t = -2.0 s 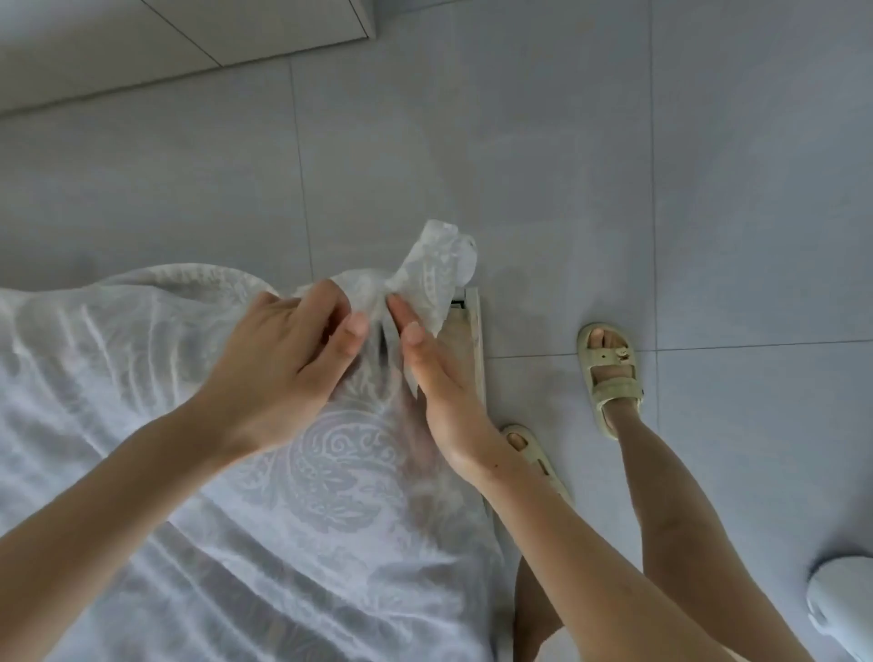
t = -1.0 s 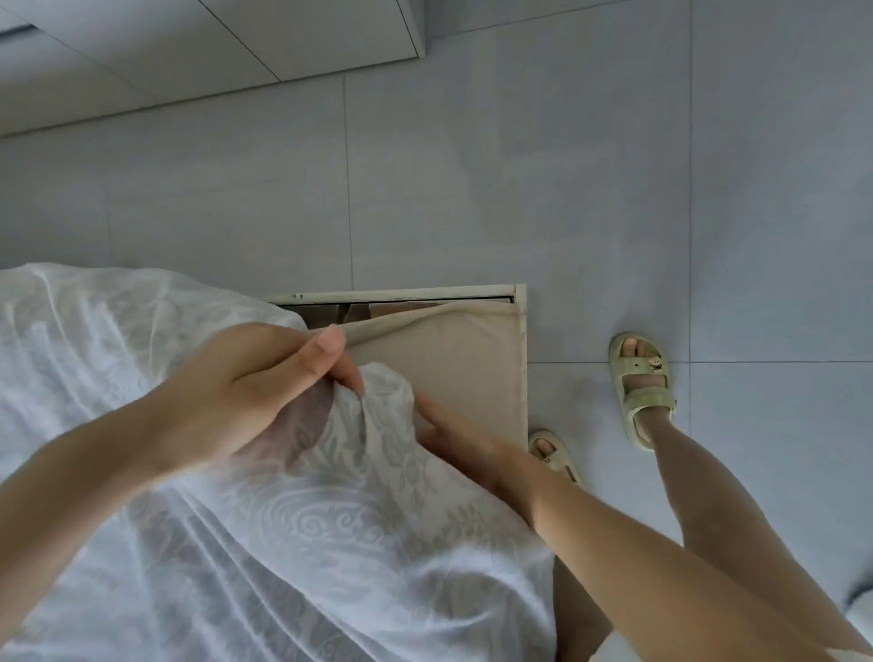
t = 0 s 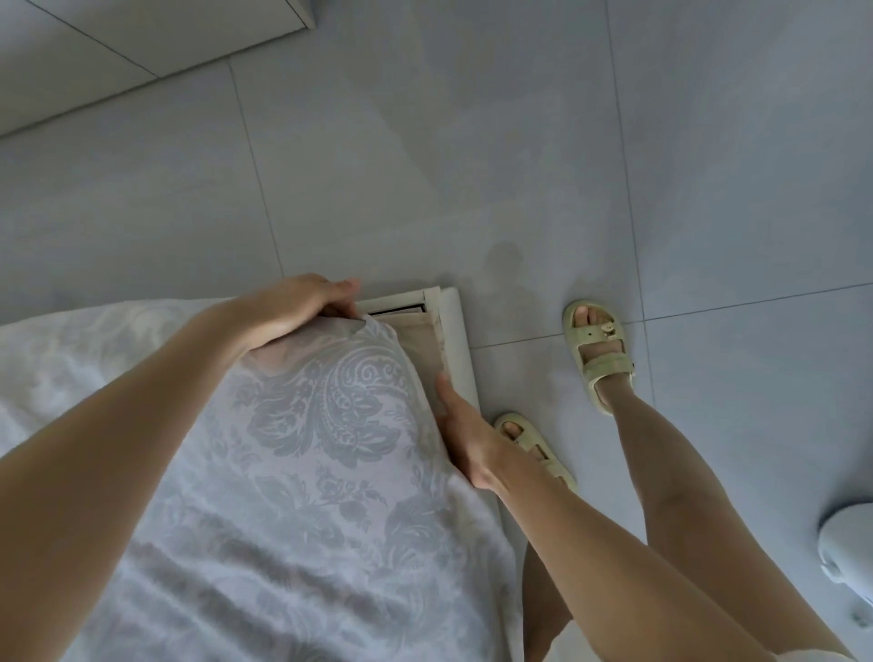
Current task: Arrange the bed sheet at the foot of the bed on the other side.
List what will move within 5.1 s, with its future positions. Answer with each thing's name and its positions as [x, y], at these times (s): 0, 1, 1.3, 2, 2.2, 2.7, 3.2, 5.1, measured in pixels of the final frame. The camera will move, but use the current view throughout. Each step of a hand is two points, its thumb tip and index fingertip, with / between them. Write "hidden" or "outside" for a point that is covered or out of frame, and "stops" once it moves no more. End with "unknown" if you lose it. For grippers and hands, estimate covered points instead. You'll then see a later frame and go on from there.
grey and white floral bed sheet: [293, 491] [318, 500] [313, 550] [341, 574] [333, 589] [334, 624] [331, 610] outside
left hand: [360, 278]/[364, 329] [410, 280]/[388, 317] [477, 407]/[462, 420] [461, 431]/[452, 434] [502, 500]/[466, 494] [489, 516]/[445, 538] [525, 643]/[486, 627] outside
right hand: [442, 368]/[391, 405] [495, 388]/[458, 390] [526, 500]/[501, 482] [467, 474]/[419, 482] [488, 472]/[429, 479] [482, 575]/[432, 584] [572, 661]/[516, 657] outside

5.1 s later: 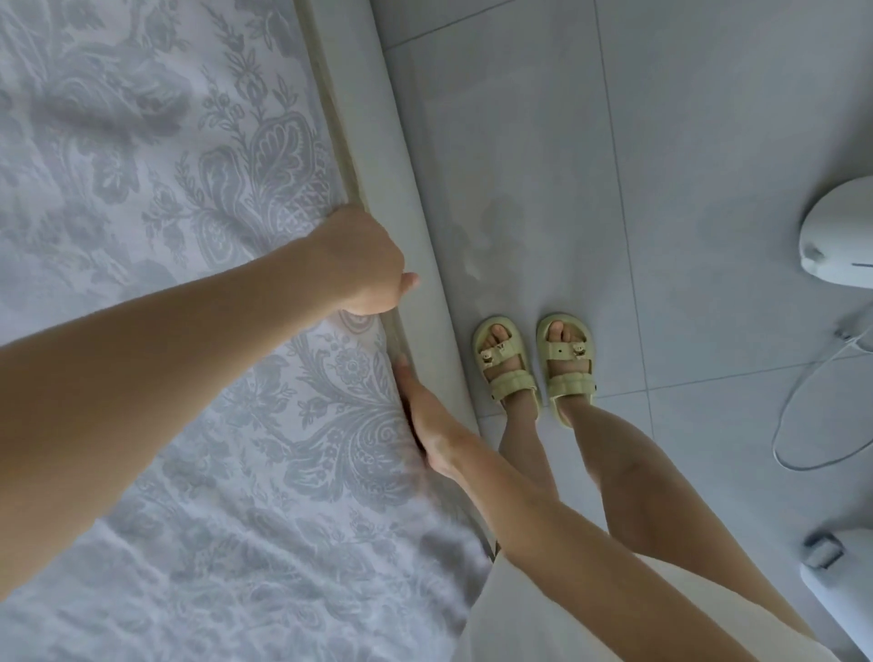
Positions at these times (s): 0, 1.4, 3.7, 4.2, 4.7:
grey and white floral bed sheet: [218, 396] [292, 609] outside outside outside
left hand: [424, 270]/[359, 289] [470, 490]/[437, 468] [514, 625]/[470, 602] outside outside
right hand: [397, 355]/[350, 381] [482, 548]/[432, 572] [498, 650]/[454, 656] outside outside

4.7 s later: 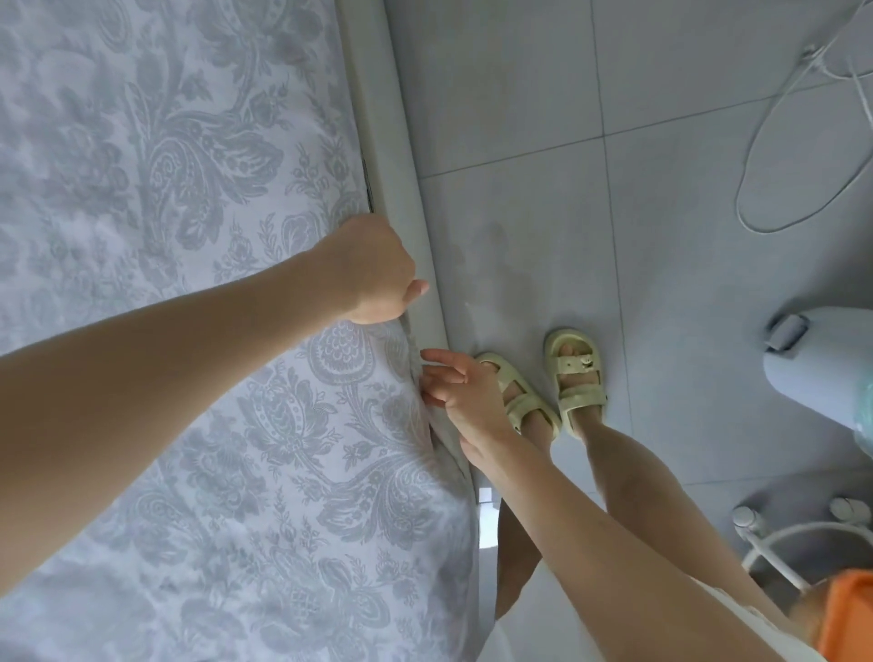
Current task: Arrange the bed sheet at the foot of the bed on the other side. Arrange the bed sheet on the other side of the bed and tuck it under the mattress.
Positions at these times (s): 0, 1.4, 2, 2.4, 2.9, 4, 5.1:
grey and white floral bed sheet: [225, 389] [233, 460] [248, 561] [264, 580] [262, 626] [145, 168] [145, 168]
left hand: [434, 272]/[369, 288] [473, 440]/[418, 458] [470, 563]/[435, 536] [482, 540]/[435, 525] [470, 546]/[450, 530] outside unknown
right hand: [429, 387]/[412, 363] [470, 507]/[430, 514] [442, 524]/[399, 534] [470, 606]/[426, 609] [464, 636]/[461, 607] outside unknown

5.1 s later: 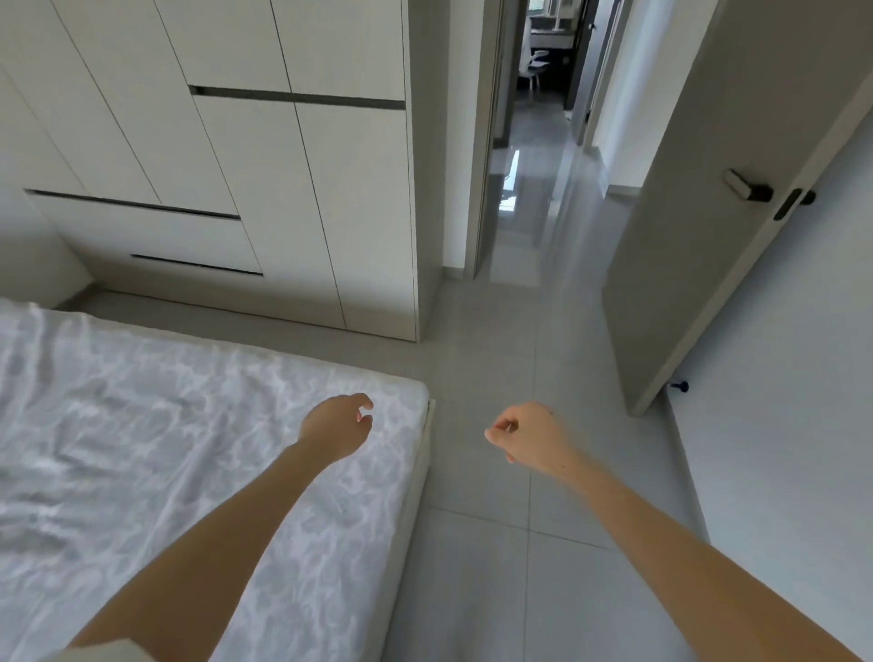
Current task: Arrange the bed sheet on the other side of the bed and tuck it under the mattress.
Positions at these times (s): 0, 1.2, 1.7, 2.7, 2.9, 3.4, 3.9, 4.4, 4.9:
grey and white floral bed sheet: [177, 464] [177, 464] [177, 464] [79, 330] [71, 334] [72, 347] [75, 313] [51, 324] outside
left hand: [366, 410]/[372, 402] [280, 259]/[290, 262] [234, 287]/[242, 292] [149, 298]/[151, 312] [139, 310]/[141, 309] [137, 312]/[139, 312] [147, 303]/[145, 305] [99, 310]/[95, 316] [24, 297]/[22, 302]
right hand: [488, 426]/[494, 441] [324, 227]/[331, 228] [251, 267]/[256, 271] [166, 309]/[170, 297] [157, 308]/[158, 304] [130, 328]/[135, 321] [132, 275]/[135, 275] [120, 301]/[125, 306] [47, 297]/[65, 306]

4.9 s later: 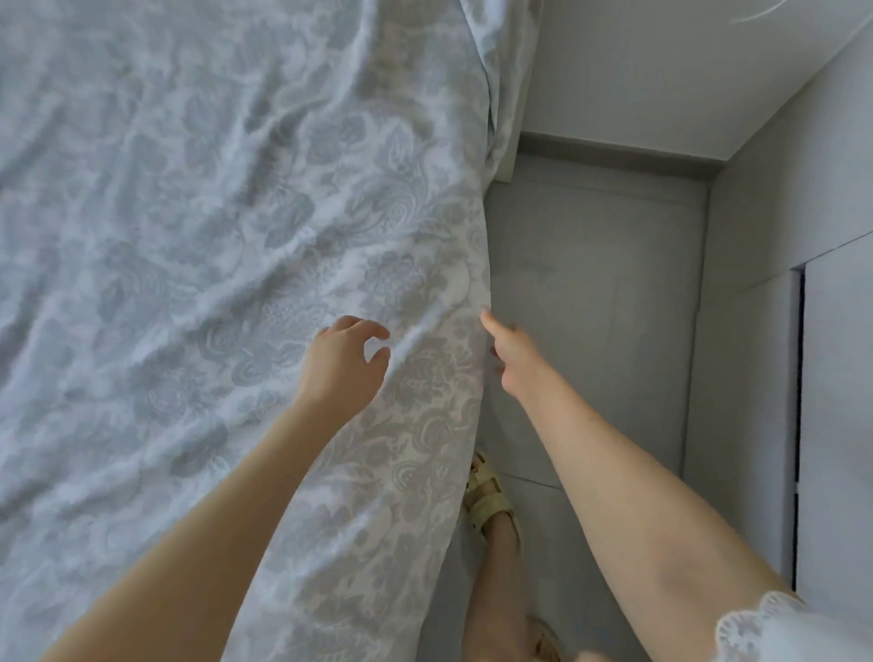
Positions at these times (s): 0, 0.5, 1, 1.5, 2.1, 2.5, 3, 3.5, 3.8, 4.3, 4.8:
grey and white floral bed sheet: [239, 307] [271, 197] [302, 132] [343, 67] outside [350, 46] [374, 37] [415, 64] [428, 57] [430, 40] [428, 41]
left hand: [384, 340]/[388, 327] [426, 217]/[405, 219] [413, 203]/[408, 212] [444, 72]/[433, 66] outside outside outside outside outside/[554, 0] [545, 6]/[542, 1] outside/[533, 4]
right hand: [476, 309]/[492, 324] [467, 237]/[469, 227] [564, 144]/[574, 156] [558, 4]/[583, 18] outside outside/[524, 4] [565, 29]/[566, 16] [517, 27]/[512, 40] [547, 40]/[552, 44] [576, 28]/[569, 31] [539, 61]/[544, 49]

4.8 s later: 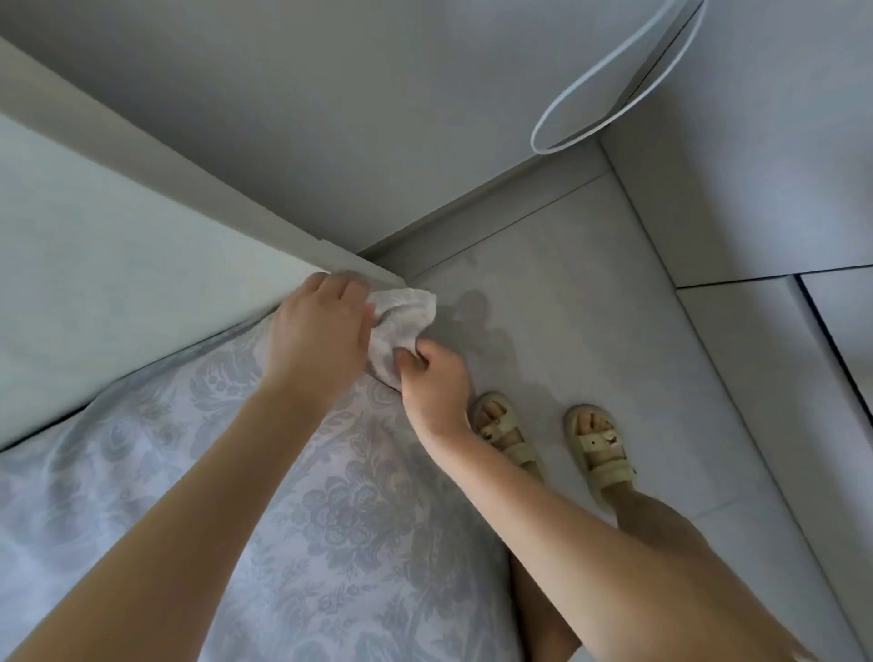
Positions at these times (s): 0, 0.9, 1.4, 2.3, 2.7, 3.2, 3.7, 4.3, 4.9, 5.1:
grey and white floral bed sheet: [286, 505] [329, 494] [367, 493] outside outside outside outside [85, 647] [109, 589] [130, 568]
left hand: [364, 312]/[349, 314] [410, 278]/[455, 284] [414, 248]/[426, 209] [310, 554]/[315, 522] outside outside outside [154, 383]/[148, 379] [247, 329]/[273, 341] [261, 330]/[280, 338]
right hand: [407, 352]/[416, 374] [449, 297]/[445, 298] [524, 247]/[530, 201] [423, 470]/[450, 460] outside outside [409, 579]/[397, 527] [294, 333]/[305, 311] [300, 332]/[314, 333] [292, 331]/[300, 324]

